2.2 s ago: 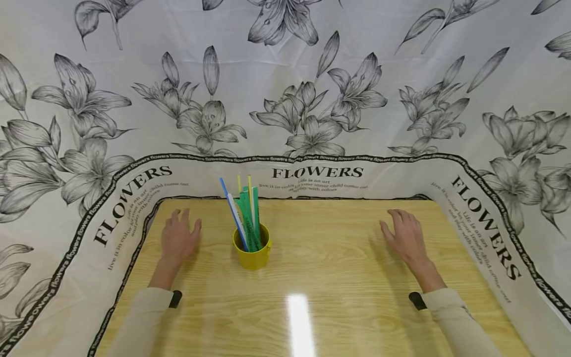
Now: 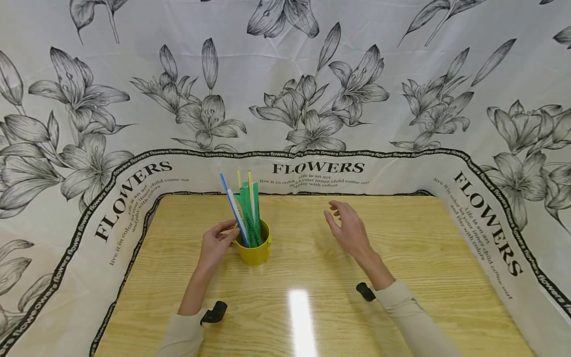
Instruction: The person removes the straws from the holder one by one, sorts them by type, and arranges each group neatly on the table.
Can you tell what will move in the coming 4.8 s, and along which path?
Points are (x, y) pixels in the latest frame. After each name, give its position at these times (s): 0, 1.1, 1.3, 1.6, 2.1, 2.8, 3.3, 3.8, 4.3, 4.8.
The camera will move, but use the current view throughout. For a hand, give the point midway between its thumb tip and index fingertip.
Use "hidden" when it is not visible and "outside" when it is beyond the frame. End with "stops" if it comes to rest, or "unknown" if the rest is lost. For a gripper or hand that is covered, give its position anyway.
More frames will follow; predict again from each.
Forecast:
green wrapped straw: (257, 215) (257, 215) (257, 215) (257, 215) (257, 215) (258, 214) (265, 211) (278, 203) (293, 199) (305, 216)
right hand: (335, 209) (302, 201) (296, 200) (286, 200) (271, 202) (269, 205) (276, 200) (294, 185) (312, 181) (320, 195)

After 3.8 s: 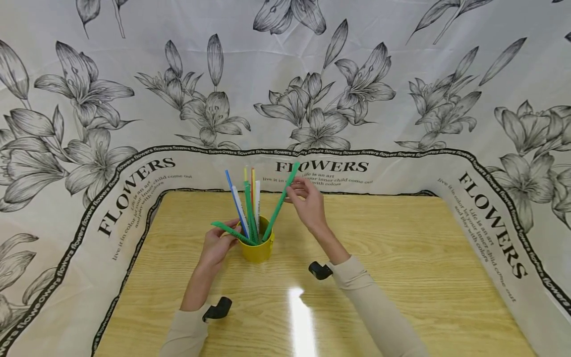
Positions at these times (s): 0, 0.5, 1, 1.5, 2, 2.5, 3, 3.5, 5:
green wrapped straw: (281, 201) (297, 198) (308, 215) (313, 229) (309, 243) (301, 251) stops
right hand: (298, 184) (316, 180) (324, 194) (327, 208) (322, 221) (311, 229) (308, 234) (308, 227) (263, 220)

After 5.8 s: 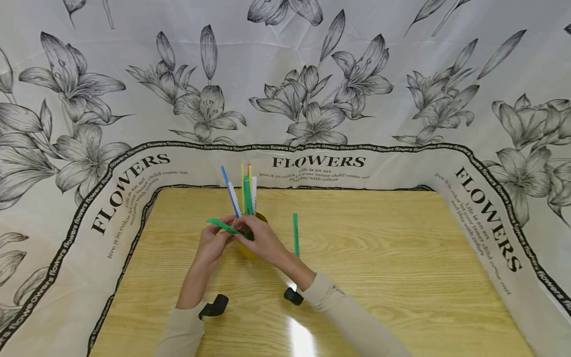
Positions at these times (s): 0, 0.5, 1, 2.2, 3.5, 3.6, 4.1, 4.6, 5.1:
green wrapped straw: (228, 229) (231, 227) (249, 214) (288, 200) (310, 234) (310, 236) (305, 245) stops
right hand: (244, 231) (244, 231) (258, 214) (300, 188) (318, 221) (318, 224) (313, 232) (310, 236) (309, 237)

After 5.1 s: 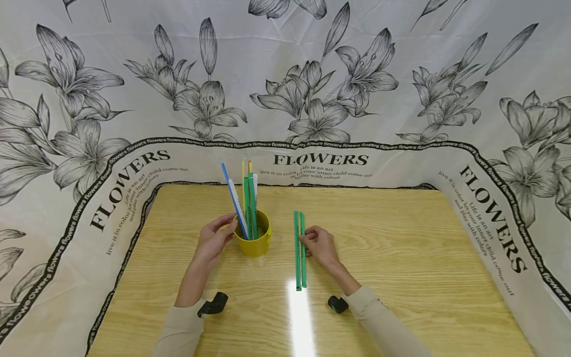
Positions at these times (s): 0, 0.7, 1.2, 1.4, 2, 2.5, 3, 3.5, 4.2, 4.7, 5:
green wrapped straw: (253, 205) (253, 205) (253, 205) (253, 205) (253, 205) (253, 205) (253, 206) (254, 205) (269, 200) (280, 196) (288, 191)
right hand: (310, 236) (313, 223) (304, 208) (300, 204) (284, 197) (271, 199) (263, 202) (264, 204) (279, 198) (294, 186) (303, 179)

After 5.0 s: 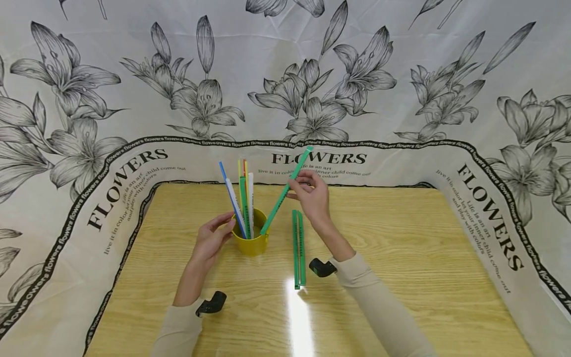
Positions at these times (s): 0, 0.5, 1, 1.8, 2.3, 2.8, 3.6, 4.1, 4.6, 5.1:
green wrapped straw: (286, 190) (296, 198) (301, 212) (309, 234) (306, 244) (302, 248) stops
right hand: (301, 178) (309, 184) (315, 196) (322, 218) (320, 228) (316, 232) (316, 227) (312, 213) (299, 200) (285, 194)

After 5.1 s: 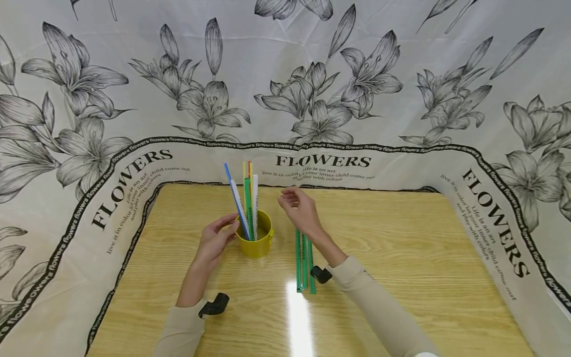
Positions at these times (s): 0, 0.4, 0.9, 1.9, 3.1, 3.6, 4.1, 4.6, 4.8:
white wrapped straw: (255, 207) (255, 207) (255, 207) (264, 205) (275, 193) (291, 187) (302, 199) (313, 213) (317, 220)
right hand: (289, 196) (277, 196) (267, 200) (273, 198) (287, 180) (307, 171) (317, 181) (326, 196) (328, 201)

